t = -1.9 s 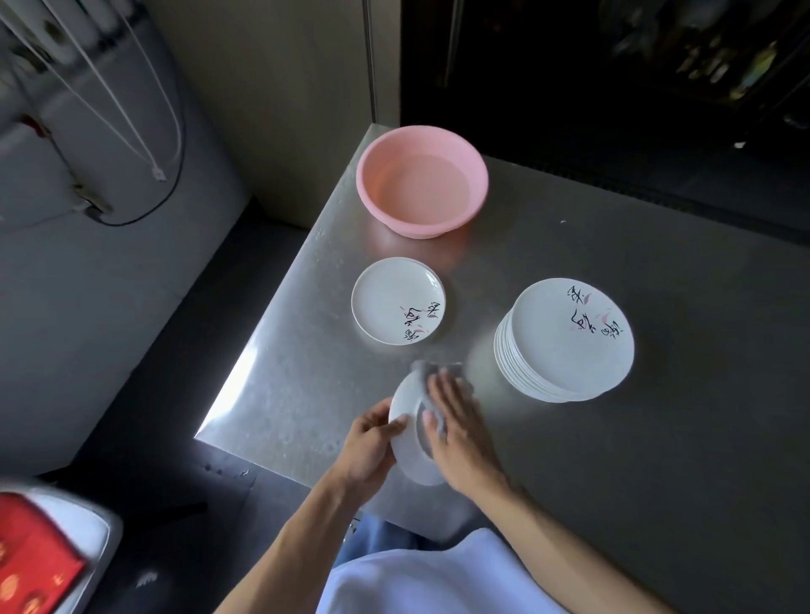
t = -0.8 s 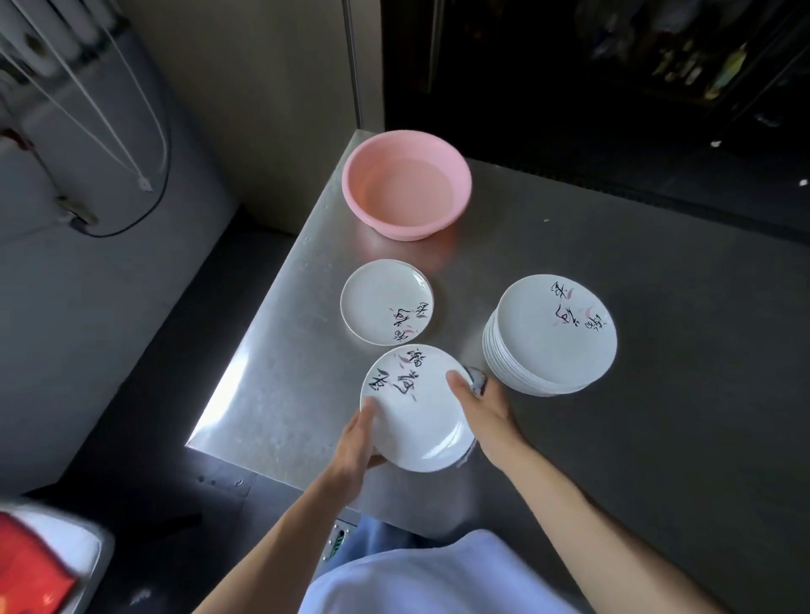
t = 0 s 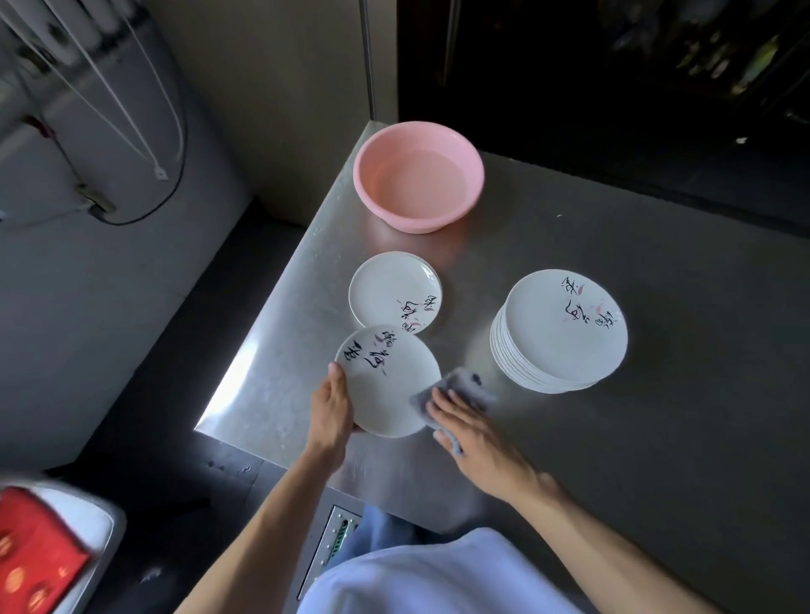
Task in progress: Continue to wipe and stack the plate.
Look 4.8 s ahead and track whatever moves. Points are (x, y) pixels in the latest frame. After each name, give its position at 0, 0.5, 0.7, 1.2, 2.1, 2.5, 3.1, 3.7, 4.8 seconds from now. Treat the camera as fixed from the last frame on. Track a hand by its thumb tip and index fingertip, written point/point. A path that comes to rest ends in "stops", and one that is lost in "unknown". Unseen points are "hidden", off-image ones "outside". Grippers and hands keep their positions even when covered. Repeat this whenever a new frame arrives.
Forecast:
white plate with calligraphy: (387, 381) (488, 308) (523, 308) (557, 317) (566, 323) stops
white plate with calligraphy: (395, 292) (395, 292) (395, 292) (395, 292) (394, 291) (393, 295) (422, 377) (443, 414) (458, 420)
gray cloth: (453, 398) (475, 415) (475, 412) (482, 415) (441, 313) (433, 329) (457, 368) (474, 399) (428, 397)
left hand: (331, 360)/(364, 368) (433, 281)/(457, 289) (475, 275)/(499, 290) (507, 284)/(502, 299) (356, 308)/(361, 313) (356, 297)/(354, 309) (382, 367)/(384, 347) (406, 404)/(417, 384) (419, 416)/(430, 399)
right hand: (440, 428)/(431, 400) (471, 402)/(478, 418) (479, 404)/(481, 421) (492, 393)/(490, 414) (439, 291)/(441, 283) (444, 296)/(430, 306) (429, 366)/(441, 353) (441, 402)/(451, 386) (418, 409)/(414, 388)

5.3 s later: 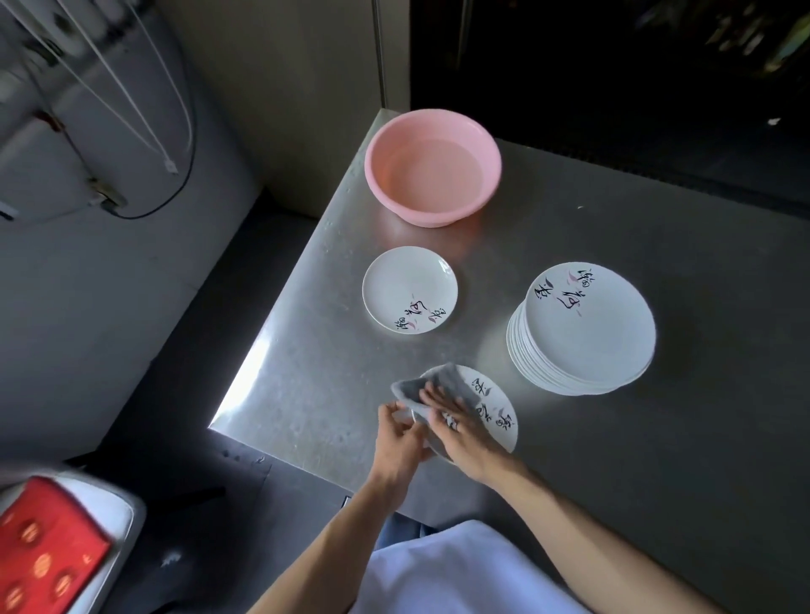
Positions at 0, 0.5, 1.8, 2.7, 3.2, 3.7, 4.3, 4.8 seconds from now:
white plate with calligraphy: (466, 415) (455, 422) (446, 420) (449, 423) (457, 422) (441, 419) (439, 412) (446, 396)
gray cloth: (432, 395) (487, 397) (462, 393) (412, 400) (434, 399) (473, 399) (432, 422) (487, 361)
left hand: (425, 427)/(416, 413) (429, 442)/(438, 398) (420, 448)/(421, 407) (419, 443)/(431, 417) (416, 444)/(408, 433) (412, 444)/(421, 406) (400, 409)/(413, 388) (390, 397)/(424, 402)
right hand: (429, 410)/(421, 389) (454, 399)/(469, 386) (435, 395)/(442, 379) (407, 416)/(403, 399) (432, 413)/(435, 395) (446, 407)/(462, 394) (417, 446)/(428, 418) (475, 380)/(471, 374)

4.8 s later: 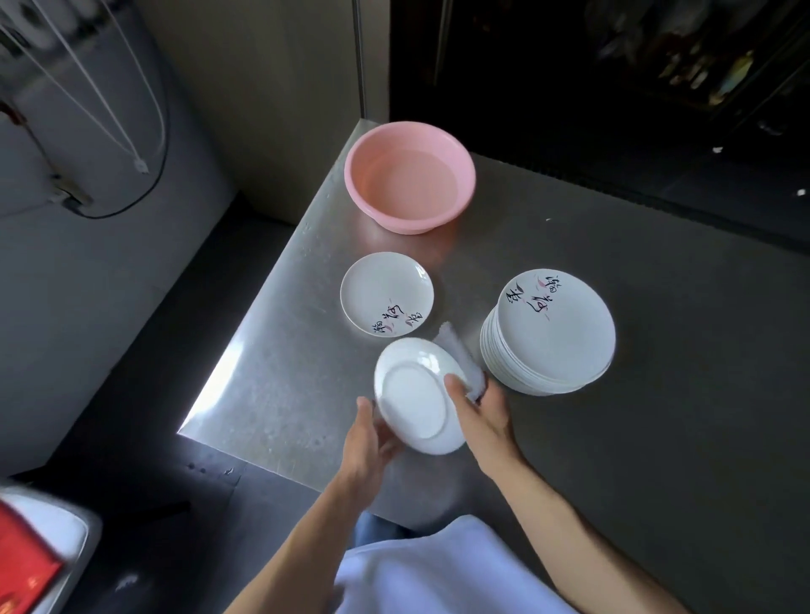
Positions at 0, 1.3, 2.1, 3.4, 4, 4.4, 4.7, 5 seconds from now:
white plate with calligraphy: (423, 395) (404, 425) (407, 433) (418, 434) (412, 434) (414, 428) (417, 422) (412, 431)
gray cloth: (462, 361) (441, 405) (413, 393) (450, 391) (394, 392) (423, 380) (386, 392) (402, 385)
left hand: (368, 397)/(401, 402) (362, 415)/(376, 424) (381, 432)/(393, 427) (395, 424)/(407, 409) stops
right hand: (451, 379)/(447, 373) (421, 424)/(429, 396) (409, 413)/(419, 377) (426, 398)/(434, 371) (393, 418)/(391, 383) (421, 397)/(424, 368) (387, 418)/(379, 387) (396, 411)/(401, 374)

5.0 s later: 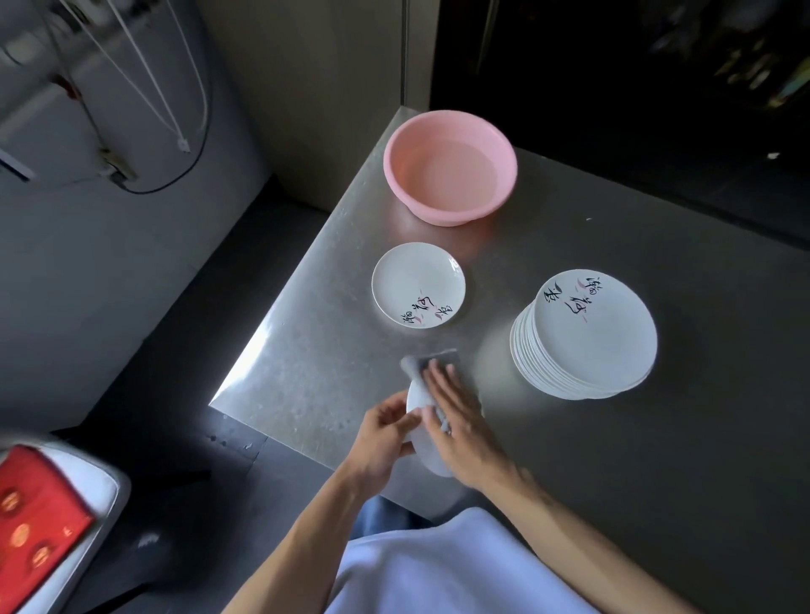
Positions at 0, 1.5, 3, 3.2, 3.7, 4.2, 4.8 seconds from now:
white plate with calligraphy: (438, 423) (418, 371) (412, 338) (428, 314) (568, 300) (590, 310) (596, 324)
gray cloth: (432, 377) (435, 367) (456, 369) (465, 408) (486, 415) stops
left hand: (424, 411)/(434, 402) (383, 368)/(389, 366) (359, 325)/(378, 307) (371, 298)/(388, 280) (506, 268)/(520, 261) (535, 273)/(539, 267) (540, 307)/(545, 279)
right hand: (425, 403)/(430, 366) (437, 381)/(434, 351) (452, 397)/(444, 373) (478, 386)/(469, 396) (494, 396)/(501, 416) (506, 392)/(518, 411) (494, 377)/(485, 395)

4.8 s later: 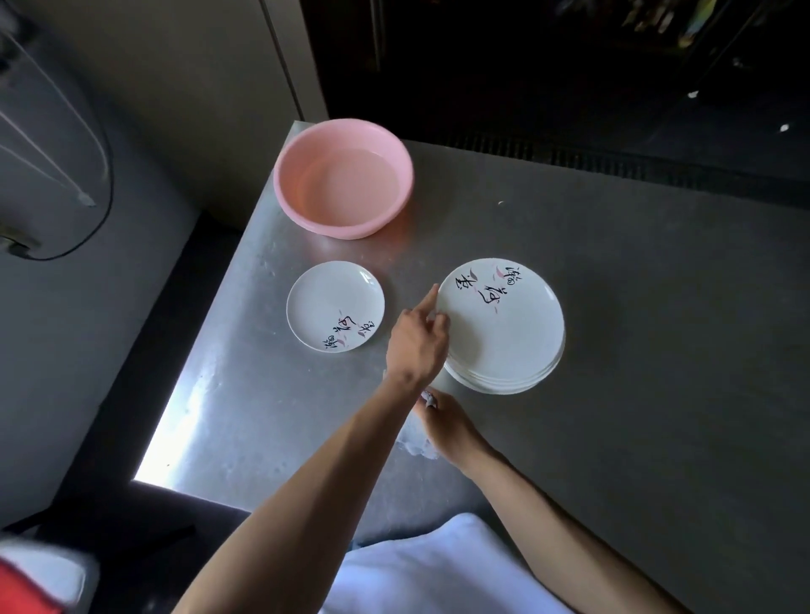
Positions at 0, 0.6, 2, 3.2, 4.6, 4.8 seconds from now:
white plate with calligraphy: (335, 306) (332, 304) (380, 442) (393, 456) (376, 445) (371, 452)
gray cloth: (416, 430) (384, 319) (415, 438) (411, 419) (349, 424) (390, 406)
left hand: (440, 314)/(446, 281) (301, 338)/(306, 342) (341, 436)/(352, 419) (357, 468)/(362, 429) (352, 463)/(337, 459) (348, 485)/(348, 428)
right hand: (412, 392)/(410, 411) (389, 304)/(383, 309) (388, 468)/(400, 442) (375, 428)/(386, 401) (346, 444)/(338, 415) (370, 428)/(373, 400)

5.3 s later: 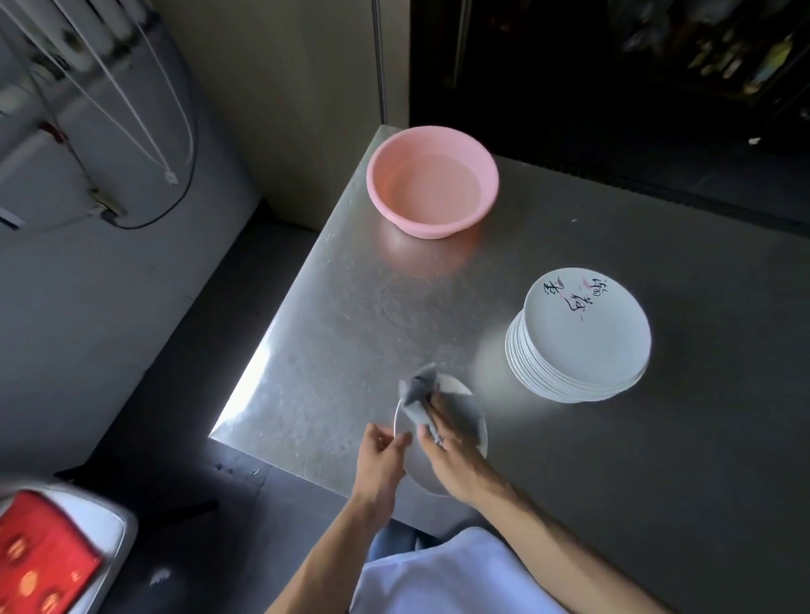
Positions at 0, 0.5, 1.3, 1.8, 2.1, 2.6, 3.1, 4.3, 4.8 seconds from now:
white plate with calligraphy: (440, 434) (445, 438) (445, 435) (437, 431) (431, 428) (448, 395) (427, 416) (424, 431) (428, 436)
gray cloth: (438, 403) (423, 409) (419, 409) (447, 392) (429, 411) (443, 383) (486, 366) (455, 398) (420, 400)
left hand: (414, 439)/(406, 441) (413, 459)/(428, 418) (407, 454)/(423, 428) (409, 448)/(409, 420) (403, 441)/(415, 416) (408, 391)/(432, 382) (374, 413)/(393, 414) (406, 424)/(409, 409) (419, 439)/(417, 418)
right hand: (426, 421)/(422, 403) (423, 429)/(419, 402) (416, 431)/(413, 406) (443, 414)/(445, 398) (422, 430)/(427, 405) (438, 405)/(435, 366) (480, 374)/(464, 383) (436, 406)/(443, 381) (405, 431)/(399, 395)

